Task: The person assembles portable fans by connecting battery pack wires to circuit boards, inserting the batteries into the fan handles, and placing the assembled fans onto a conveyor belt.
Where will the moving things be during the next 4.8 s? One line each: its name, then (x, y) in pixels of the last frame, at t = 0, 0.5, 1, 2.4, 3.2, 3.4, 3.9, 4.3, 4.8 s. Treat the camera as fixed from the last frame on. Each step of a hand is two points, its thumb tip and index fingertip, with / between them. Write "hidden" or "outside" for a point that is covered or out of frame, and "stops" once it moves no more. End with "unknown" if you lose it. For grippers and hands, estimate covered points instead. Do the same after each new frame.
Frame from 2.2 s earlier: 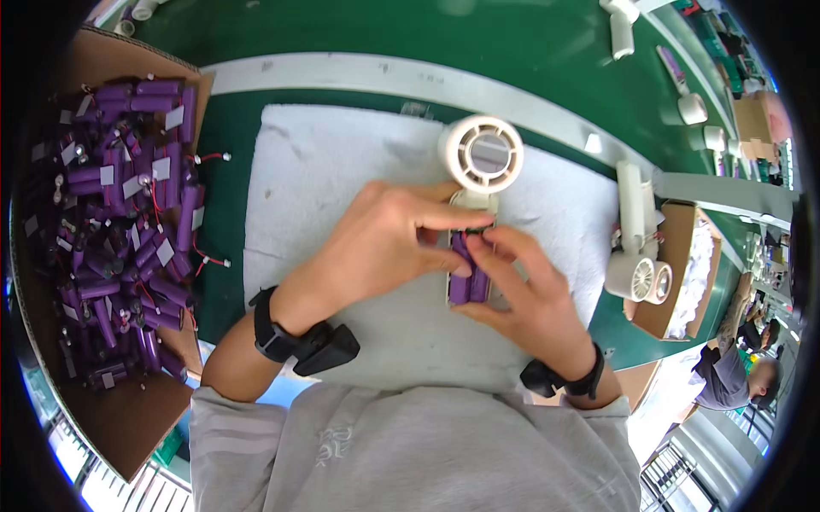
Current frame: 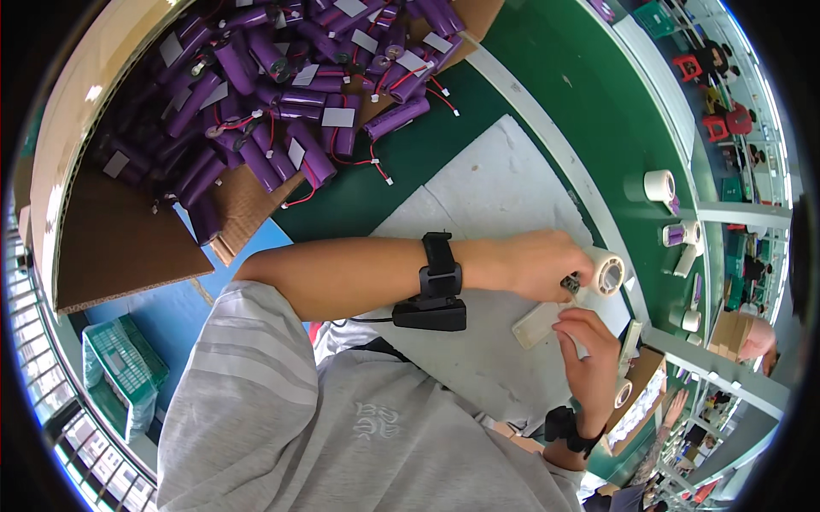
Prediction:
white handheld fan: (577, 297) (555, 307) (570, 299) stops
purple battery pack: (407, 72) (407, 72) (491, 90) (570, 337) (560, 341) (558, 344) (569, 344) (577, 344) (580, 346)
left hand: (566, 301)/(580, 282) (564, 297)/(576, 277) (557, 294)/(565, 284) (546, 311)/(559, 295) (544, 307)/(570, 303) (539, 307)/(559, 311) (547, 314)/(562, 312) (556, 306)/(559, 304) (548, 305)/(573, 296)
right hand: (563, 334)/(564, 325) (463, 120)/(446, 70) (583, 84)/(568, 86) (548, 317)/(562, 307) (544, 322)/(552, 314) (544, 323)/(552, 317) (532, 342)/(546, 334) (556, 321)/(565, 316) (560, 320)/(565, 309)

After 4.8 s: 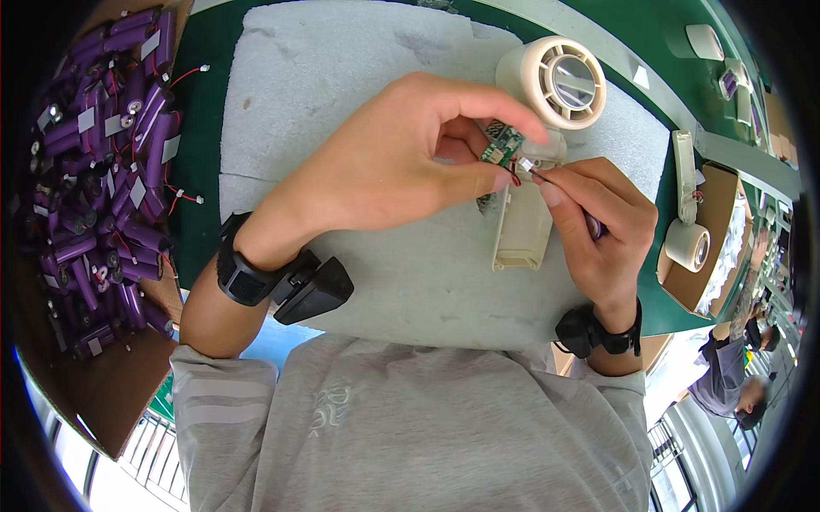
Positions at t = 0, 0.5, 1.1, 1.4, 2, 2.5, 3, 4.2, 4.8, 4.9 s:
purple battery pack: (593, 225) (584, 230) (583, 234) (583, 234) (584, 239) (593, 226) (595, 219) (591, 223) stops
left hand: (498, 185)/(535, 149) (494, 185)/(537, 132) (500, 186)/(530, 134) (505, 185)/(533, 134) (496, 176)/(561, 138) (500, 175)/(558, 146) (506, 175)/(541, 155) (517, 190)/(542, 149) (511, 182)/(533, 149) (510, 180)/(533, 149)
right hand: (545, 190)/(542, 171) (536, 193)/(535, 178) (543, 193)/(543, 178) (544, 193)/(542, 175) (534, 198)/(540, 186) (536, 183)/(563, 146) (542, 182)/(562, 138) (559, 177)/(565, 153) (560, 183)/(553, 160) (559, 181)/(551, 158)

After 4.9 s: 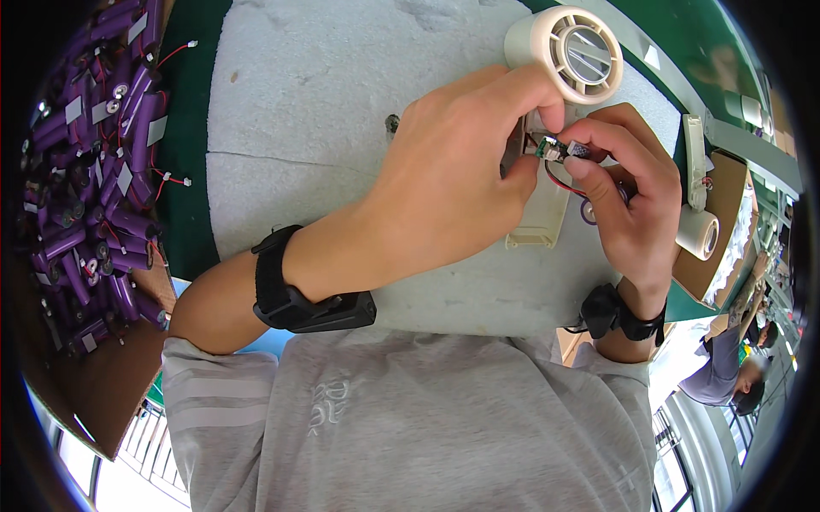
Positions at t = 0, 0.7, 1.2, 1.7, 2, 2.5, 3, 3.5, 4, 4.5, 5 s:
left hand: (520, 156)/(545, 123) (518, 150)/(546, 122) (521, 155)/(559, 117) (511, 152)/(558, 117) (506, 146)/(555, 118) (528, 160)/(563, 117) (522, 151)/(551, 114) (523, 154)/(552, 115) (521, 156)/(552, 116) (522, 158)/(553, 118) (525, 143)/(548, 121)
right hand: (572, 158)/(564, 133) (568, 157)/(564, 129) (566, 159)/(561, 131) (561, 163)/(561, 138) (560, 160)/(567, 136) (564, 151)/(576, 123) (566, 156)/(569, 126) (561, 163)/(563, 135) (558, 153)/(571, 125) (560, 150)/(573, 128) (561, 146)/(575, 126)

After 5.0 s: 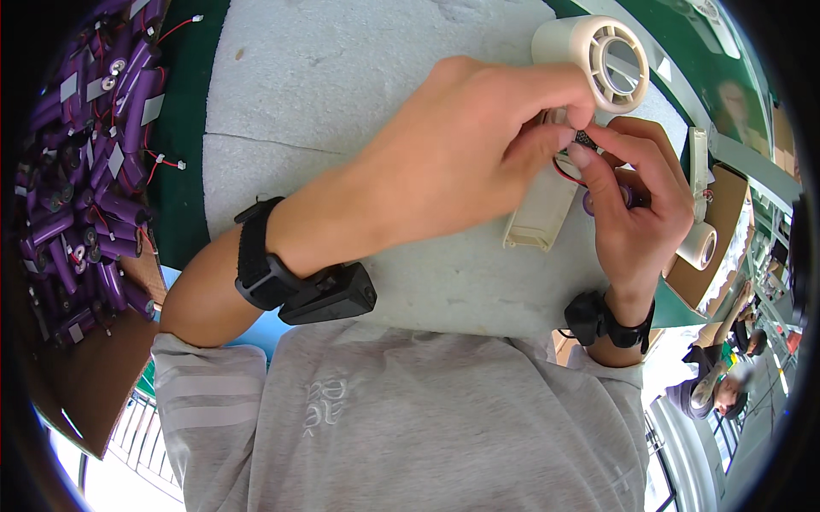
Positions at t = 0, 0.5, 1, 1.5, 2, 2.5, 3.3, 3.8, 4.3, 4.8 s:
white handheld fan: (562, 128) (566, 130) (573, 128) (548, 105) (538, 101) (546, 103) (538, 96) (543, 101) (559, 114) (548, 113)
purple battery pack: (610, 198) (613, 198) (606, 227) (592, 176) (587, 166) (591, 170) (587, 167) (599, 164) stops
white adhesive backing paper: hidden hidden (618, 220) (605, 172) (594, 158) (602, 165) (599, 155) hidden hidden hidden
left hand: (539, 143)/(565, 124) (539, 144)/(579, 138) (527, 159)/(575, 148) (495, 140)/(554, 127) (492, 132)/(543, 113) (502, 127)/(550, 109) (499, 123)/(540, 100) (501, 128)/(545, 107) (505, 138)/(554, 121) (507, 145)/(560, 126)
right hand: (573, 149)/(589, 130) (558, 166)/(590, 159) (592, 249)/(610, 207) (596, 205)/(612, 194) (588, 197)/(599, 196) (598, 189)/(611, 193) (603, 184)/(613, 177) (737, 261)/(743, 254) unknown

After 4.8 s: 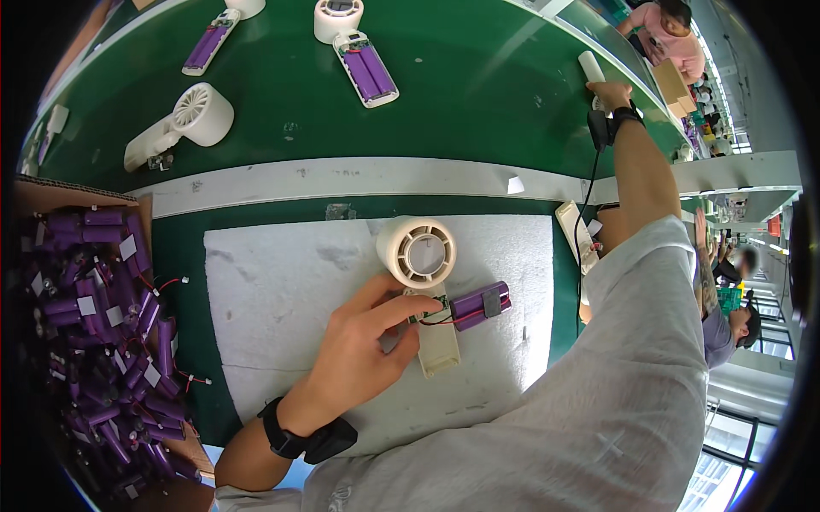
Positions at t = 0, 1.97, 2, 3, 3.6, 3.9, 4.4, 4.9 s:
white handheld fan: (428, 294) (395, 325) (393, 325) (416, 306) (408, 310) (401, 311) (397, 313) (394, 319)
white handheld fan: (182, 127) (571, 235) (575, 252) (579, 271) stops
purple battery pack: (480, 305) (480, 305) (480, 305) (478, 356) (464, 379) (440, 371) (430, 361) (433, 353)
left hand: (409, 327)/(436, 303) (406, 302)/(427, 280) (404, 302)/(425, 280) (403, 311)/(425, 280) (407, 321)/(424, 291) stops
right hand: (581, 85)/(599, 89) (584, 260)/(581, 208) (587, 276)/(586, 228) (488, 364)/(444, 296) (478, 407)/(437, 355) (457, 379)/(426, 358) (450, 373)/(427, 341) (455, 375)/(441, 337)

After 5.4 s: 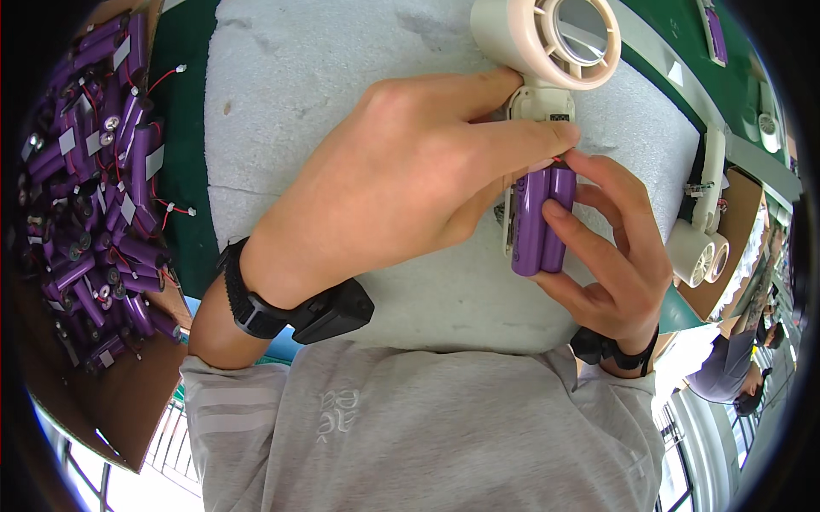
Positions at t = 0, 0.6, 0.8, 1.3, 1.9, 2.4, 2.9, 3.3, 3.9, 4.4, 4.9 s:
white handheld fan: (542, 113) (534, 118) (524, 110) (513, 121) (547, 134) (555, 161) (590, 2) hidden hidden hidden hidden
white handheld fan: (703, 215) (703, 215) (703, 215) (703, 215) (703, 215) (703, 215) (703, 215) (694, 207) (675, 186) (442, 289) (525, 213)
purple battery pack: (542, 220) (539, 212) (534, 204) (525, 202) (533, 218) (532, 245) (579, 75) hidden hidden hidden hidden
left hand: (518, 159)/(562, 131) (509, 159)/(553, 129) (507, 169)/(552, 128) (505, 192)/(556, 132) (521, 163)/(565, 107) (527, 157)/(562, 98) (526, 108)/(551, 34) (526, 81)/(540, 38) (588, 113)/(583, 36) (558, 177)/(624, 101) (556, 170)/(610, 139)
right hand: (530, 267)/(548, 203) (531, 271)/(551, 204) (530, 265)/(554, 211) (536, 239)/(560, 187) (528, 228)/(559, 146) (522, 215)/(540, 128) (562, 98)/(594, 22) (691, 125)/(713, 111) (675, 208)/(712, 210) (335, 270)/(298, 178) (134, 55)/(161, 18)

